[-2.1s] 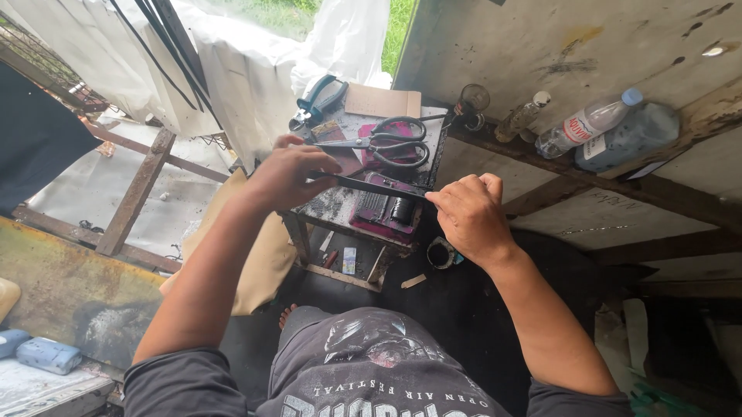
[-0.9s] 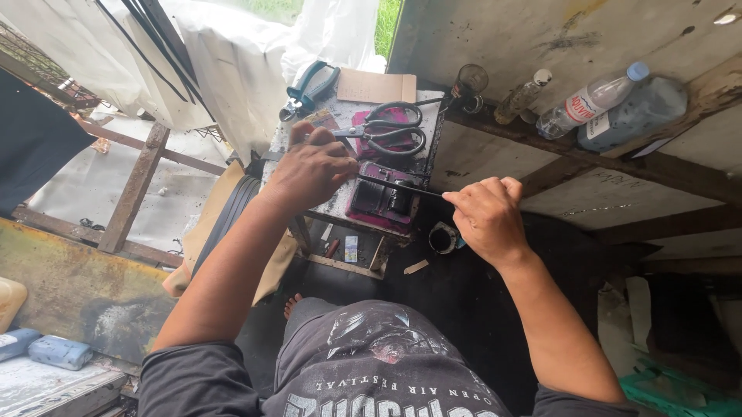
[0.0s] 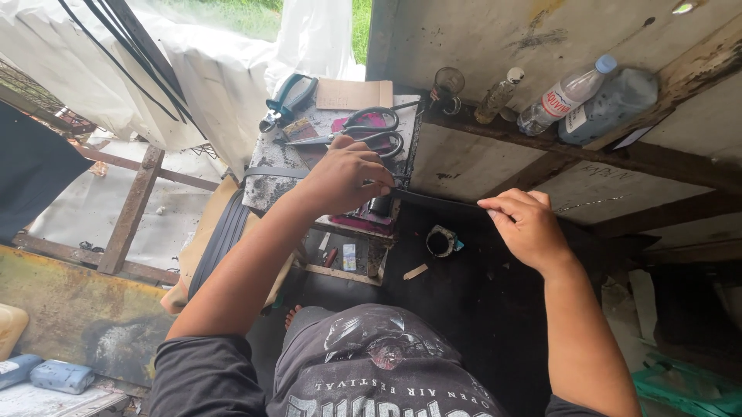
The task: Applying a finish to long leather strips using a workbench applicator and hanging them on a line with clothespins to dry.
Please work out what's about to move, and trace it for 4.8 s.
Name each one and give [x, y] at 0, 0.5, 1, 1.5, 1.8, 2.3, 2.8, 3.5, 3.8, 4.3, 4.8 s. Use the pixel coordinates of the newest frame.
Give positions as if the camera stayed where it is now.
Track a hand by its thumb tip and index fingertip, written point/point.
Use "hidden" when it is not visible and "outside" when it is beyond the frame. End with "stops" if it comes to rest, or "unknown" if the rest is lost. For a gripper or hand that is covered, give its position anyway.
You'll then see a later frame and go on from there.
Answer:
long black leather strip: [431, 199] [408, 196] [348, 182] [337, 179] [347, 182] [389, 191] [422, 197] [430, 197] [412, 197] [351, 182] [346, 181]
left hand: [391, 190]/[389, 186] [392, 191]/[398, 184] [294, 178]/[295, 166] [285, 170]/[286, 169] [294, 173]/[297, 173] [334, 179]/[332, 183] [370, 190]/[370, 190] [391, 187]/[394, 181] [386, 190]/[393, 183] [296, 175]/[299, 170] [294, 174]/[294, 174]
right hand: [492, 211]/[483, 205] [434, 198]/[420, 192] [423, 191]/[410, 188] [410, 195]/[393, 192] [422, 198]/[405, 194] [463, 208]/[445, 205] [500, 215]/[483, 211] [488, 206]/[472, 199] [446, 196]/[431, 189] [423, 192]/[408, 187] [417, 196]/[399, 191]

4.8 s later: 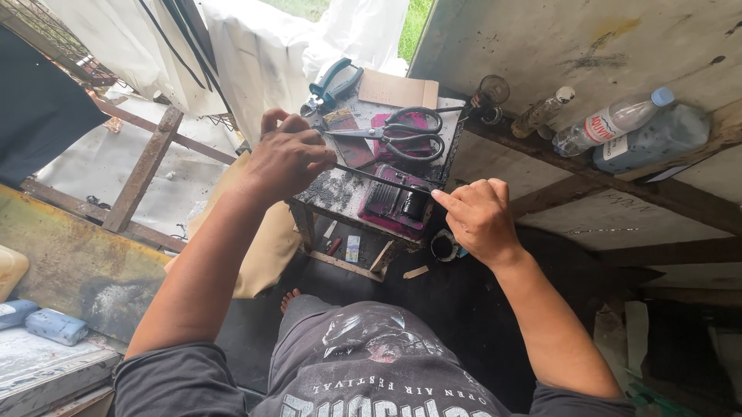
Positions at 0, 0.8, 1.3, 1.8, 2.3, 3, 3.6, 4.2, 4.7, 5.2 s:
long black leather strip: [383, 180] [442, 200] [465, 209] [472, 211] [426, 197] [378, 180] [401, 188] [449, 204] [466, 214] [477, 215]
left hand: [331, 164]/[331, 165] [392, 186]/[391, 186] [421, 192]/[420, 188] [446, 199]/[448, 192] [376, 181]/[381, 172] [325, 161]/[325, 161] [346, 171]/[344, 170] [395, 188]/[394, 187] [421, 195]/[420, 190] [450, 204]/[451, 197]
right hand: [451, 205]/[434, 197] [513, 225]/[496, 218] [532, 236]/[521, 227] [525, 226]/[510, 216] [491, 214]/[476, 206] [453, 206]/[437, 198] [476, 214]/[459, 209] [524, 235]/[509, 228] [536, 242]/[524, 235] [529, 223]/[512, 219]

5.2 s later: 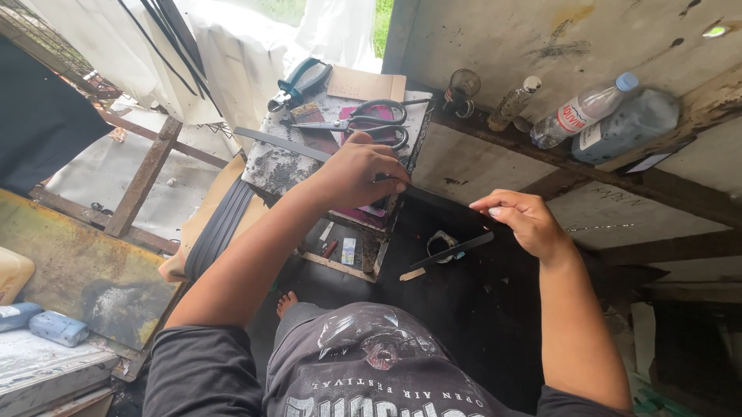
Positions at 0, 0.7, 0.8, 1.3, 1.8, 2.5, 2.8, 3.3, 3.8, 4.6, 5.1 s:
long black leather strip: [438, 200] [387, 183] [378, 179] [349, 170] [354, 173] [406, 189] [425, 196] [443, 196] [439, 190] [357, 160] [339, 161]
left hand: [407, 188]/[408, 182] [349, 173]/[352, 162] [327, 168]/[326, 157] [300, 158]/[300, 156] [304, 160]/[304, 160] [357, 174]/[356, 175] [376, 182]/[375, 183] [393, 172]/[395, 172] [411, 169]/[415, 164] [284, 140]/[289, 134] [257, 155]/[261, 148]
right hand: [493, 209]/[477, 206] [447, 195]/[431, 188] [440, 193]/[425, 185] [416, 188]/[398, 181] [422, 191]/[403, 185] [475, 212]/[458, 206] [493, 221]/[475, 213] [500, 219]/[487, 210] [474, 193]/[458, 188] [441, 185]/[426, 178] [431, 185]/[414, 179]

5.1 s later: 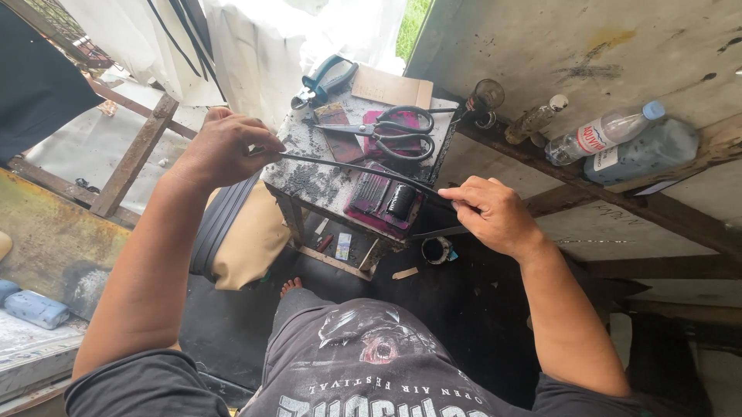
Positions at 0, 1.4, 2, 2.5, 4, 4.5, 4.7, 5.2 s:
long black leather strip: [365, 169] [374, 179] [417, 197] [450, 210] [526, 244] [560, 235] [586, 243] [613, 267]
left hand: [279, 156]/[284, 149] [292, 147]/[291, 147] [338, 165]/[333, 169] [372, 180]/[370, 183] [454, 199]/[455, 205] [518, 191]/[525, 189] [564, 199]/[570, 196] [596, 222]/[599, 220]
right hand: [457, 201]/[441, 194] [466, 215]/[449, 210] [506, 236]/[491, 231] [537, 252]/[524, 245] [611, 295]/[599, 285] [580, 287]/[571, 284] [573, 291]/[562, 287] [614, 276]/[600, 271]

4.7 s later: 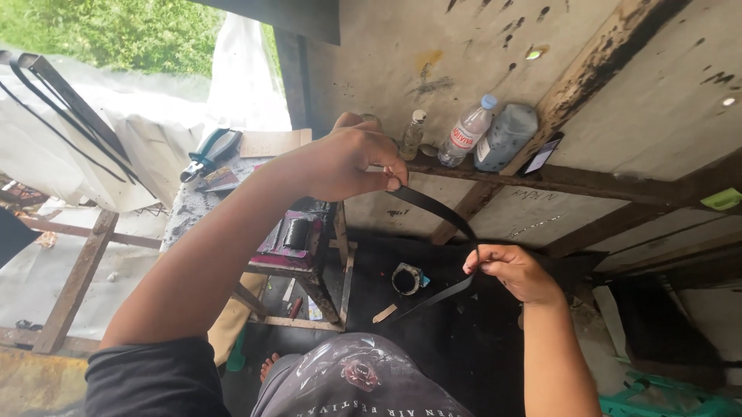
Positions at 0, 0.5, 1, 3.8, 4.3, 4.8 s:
long black leather strip: [454, 219] [471, 230] [463, 237] outside outside outside
left hand: [398, 186]/[404, 182] [427, 196]/[431, 194] [430, 206]/[437, 206] unknown
right hand: [479, 267]/[470, 267] [488, 239]/[475, 239] [472, 227]/[460, 221] outside outside outside

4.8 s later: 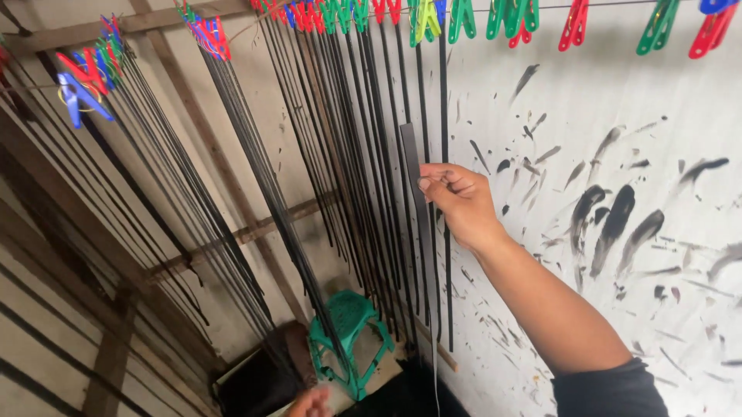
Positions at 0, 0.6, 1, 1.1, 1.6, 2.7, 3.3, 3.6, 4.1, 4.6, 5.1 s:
long black leather strip: [425, 243] [437, 208] [447, 198] [449, 196] [449, 184] [435, 164] [436, 149] [438, 147] [434, 145] [427, 145] [416, 144]
green clothespin: hidden [368, 5] [368, 5] [368, 5] [420, 9] [396, 11] [384, 13] [383, 15] [382, 15] [386, 14] [387, 4]
left hand: [329, 395]/[330, 374] [395, 107]/[385, 54] [426, 45]/outside [434, 46]/outside [438, 58]/outside [384, 36]/outside [330, 24]/[359, 1] [323, 7]/[355, 9] outside/[356, 3] outside outside
right hand: [425, 182]/[421, 170] [438, 168]/[435, 155] [448, 159]/[445, 147] [450, 156]/[446, 144] [452, 139]/[448, 129] [435, 114]/[431, 103] [432, 92]/[427, 76] [432, 85]/[434, 78] [421, 77]/[415, 64] [417, 75]/[410, 62] [412, 82]/[402, 72]

